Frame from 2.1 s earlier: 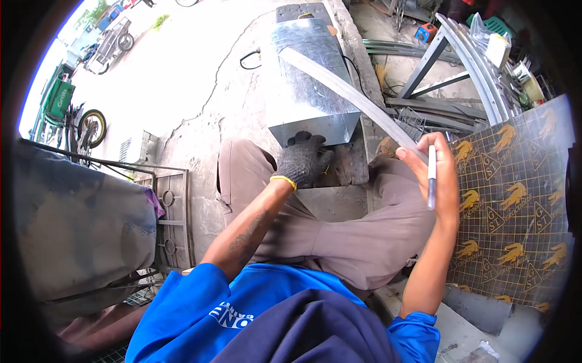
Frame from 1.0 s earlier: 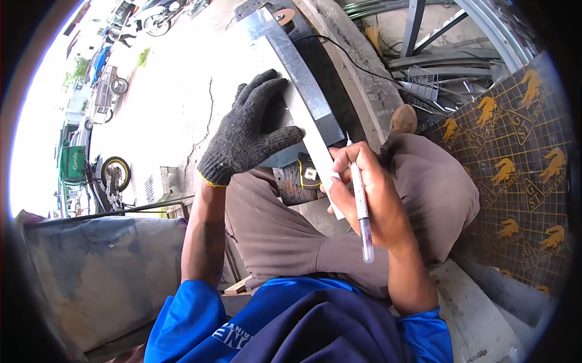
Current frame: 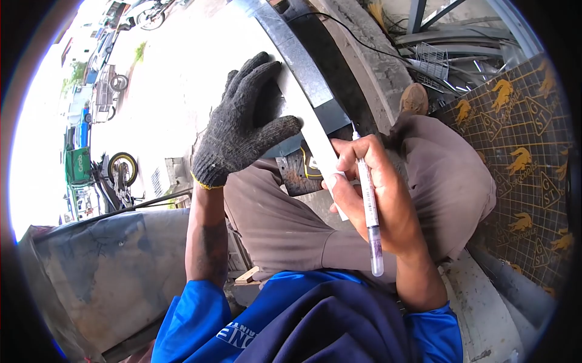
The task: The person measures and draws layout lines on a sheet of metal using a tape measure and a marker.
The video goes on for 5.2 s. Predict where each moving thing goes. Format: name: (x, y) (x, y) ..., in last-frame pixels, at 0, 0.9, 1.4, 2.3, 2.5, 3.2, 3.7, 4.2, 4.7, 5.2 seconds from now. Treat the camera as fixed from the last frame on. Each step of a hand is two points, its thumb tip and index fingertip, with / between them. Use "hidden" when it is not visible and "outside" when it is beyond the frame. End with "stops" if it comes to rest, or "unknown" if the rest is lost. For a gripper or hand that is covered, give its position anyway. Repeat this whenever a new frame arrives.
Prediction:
white marker with clear cap: (368, 201) (366, 203) (366, 203) (367, 201) (367, 201) (366, 201) (359, 51) (342, 50) stops
right hand: (336, 183)/(343, 169) (332, 185)/(341, 167) (333, 183)/(341, 168) (331, 183)/(340, 168) (330, 185)/(341, 166) (332, 185)/(342, 167) (300, 45)/(305, 53) (290, 49)/(298, 51) (290, 50)/(296, 54) (292, 60)/(300, 57)

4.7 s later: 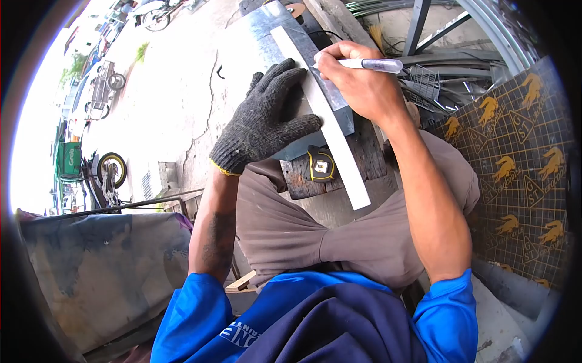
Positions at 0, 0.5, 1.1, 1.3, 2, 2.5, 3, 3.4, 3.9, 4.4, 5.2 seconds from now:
long white metal straightedge: (325, 114) (324, 114) (324, 116) (324, 115) (305, 105) stops
white marker with clear cap: (360, 64) (364, 62) (390, 99) (414, 115) (483, 311) hidden hidden hidden hidden outside (437, 307)
left hand: (316, 124)/(297, 72) (312, 121)/(301, 70) (312, 121)/(300, 70) (316, 125)/(298, 71) (185, 280)/(175, 263) (219, 347)/(219, 333) outside/(313, 356) outside/(324, 349) outside outside outside
right hand: (320, 60)/(322, 64) (322, 68)/(326, 67) (345, 96)/(350, 101) (363, 108)/(367, 111) unknown

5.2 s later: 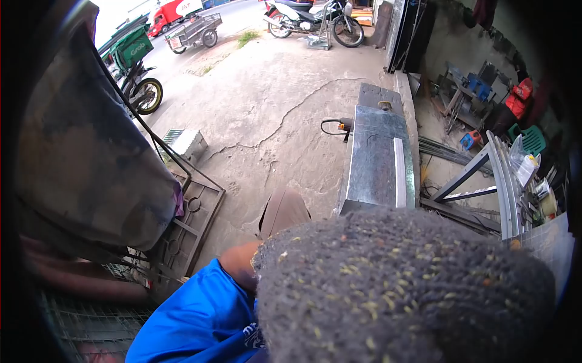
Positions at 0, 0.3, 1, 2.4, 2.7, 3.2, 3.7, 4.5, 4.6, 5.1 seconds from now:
white marker with clear cap: (454, 298) (450, 299) (432, 257) (429, 268) (418, 264) (413, 276) (417, 288) (403, 255) (402, 254) (422, 255)
left hand: (426, 303)/(443, 281) (422, 287)/(427, 269) (399, 276)/(396, 267) (386, 243)/(398, 227) (387, 260)/(399, 240) (399, 283)/(406, 270) (403, 298)/(409, 280) (389, 259)/(392, 245) (388, 257)/(391, 241) (373, 238)/(377, 223)
right hand: (454, 305)/(458, 290) (447, 276)/(464, 257) (423, 239)/(435, 246) (465, 264)/(414, 264) (455, 252)/(410, 247) (434, 258)/(410, 233) (431, 275)/(422, 245) (431, 263)/(430, 254) (426, 261)/(426, 254) (450, 266)/(448, 260)

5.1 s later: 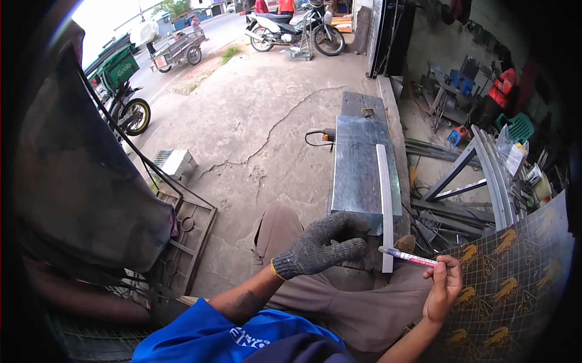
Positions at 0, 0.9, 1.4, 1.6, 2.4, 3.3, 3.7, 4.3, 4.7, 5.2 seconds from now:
long white metal straightedge: (387, 207) (387, 207) (387, 209) (359, 211) (336, 211) stops
white marker with clear cap: (411, 258) (428, 249) (439, 222) (435, 224) (434, 215) (420, 224) (383, 241) (379, 250) (382, 245) (365, 240)
left hand: (359, 246)/(362, 231) (348, 260)/(348, 250) (387, 250)/(392, 248) (353, 247)/(356, 246) (332, 251)/(337, 249) (334, 207)/(336, 178) stops
right hand: (441, 265)/(439, 259) (454, 257)/(452, 251) (451, 234)/(447, 227) (445, 233)/(446, 229) (442, 230)/(439, 220) (414, 231)/(409, 224) (382, 242)/(386, 249) (377, 258)/(384, 246) (381, 250)/(385, 246) (352, 238)/(351, 246)

